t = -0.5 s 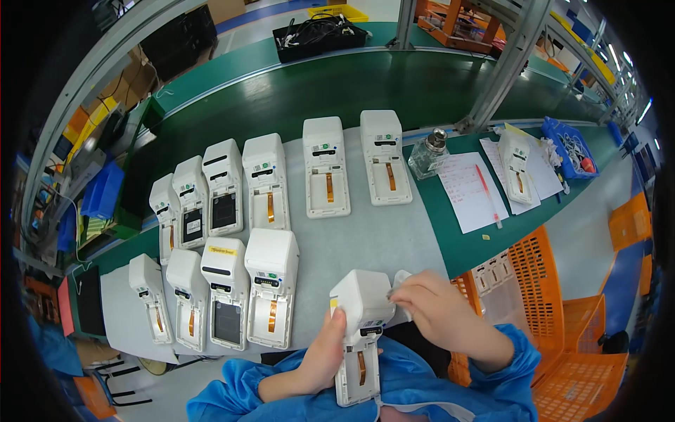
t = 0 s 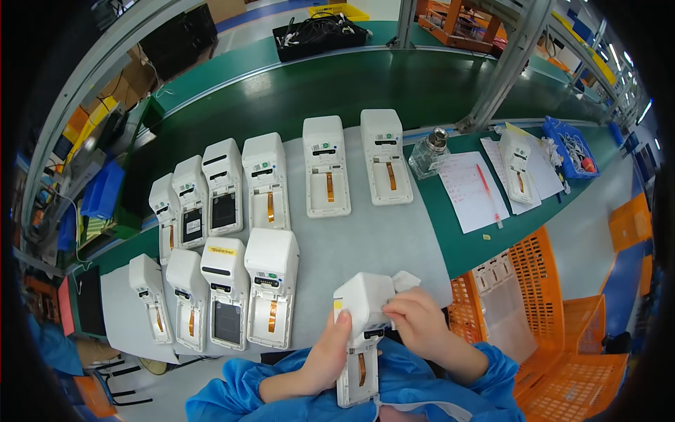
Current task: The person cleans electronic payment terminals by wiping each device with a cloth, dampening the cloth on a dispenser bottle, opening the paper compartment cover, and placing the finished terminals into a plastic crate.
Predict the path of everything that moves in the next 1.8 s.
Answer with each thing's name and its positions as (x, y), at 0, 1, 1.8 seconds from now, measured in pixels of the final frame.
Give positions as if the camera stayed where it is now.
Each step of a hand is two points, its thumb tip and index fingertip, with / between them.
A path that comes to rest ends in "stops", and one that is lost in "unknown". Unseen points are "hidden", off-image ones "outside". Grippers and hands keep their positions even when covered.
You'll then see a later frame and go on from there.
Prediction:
right hand: (389, 316)/(385, 306) (398, 329)/(393, 313) (393, 314)/(395, 310)

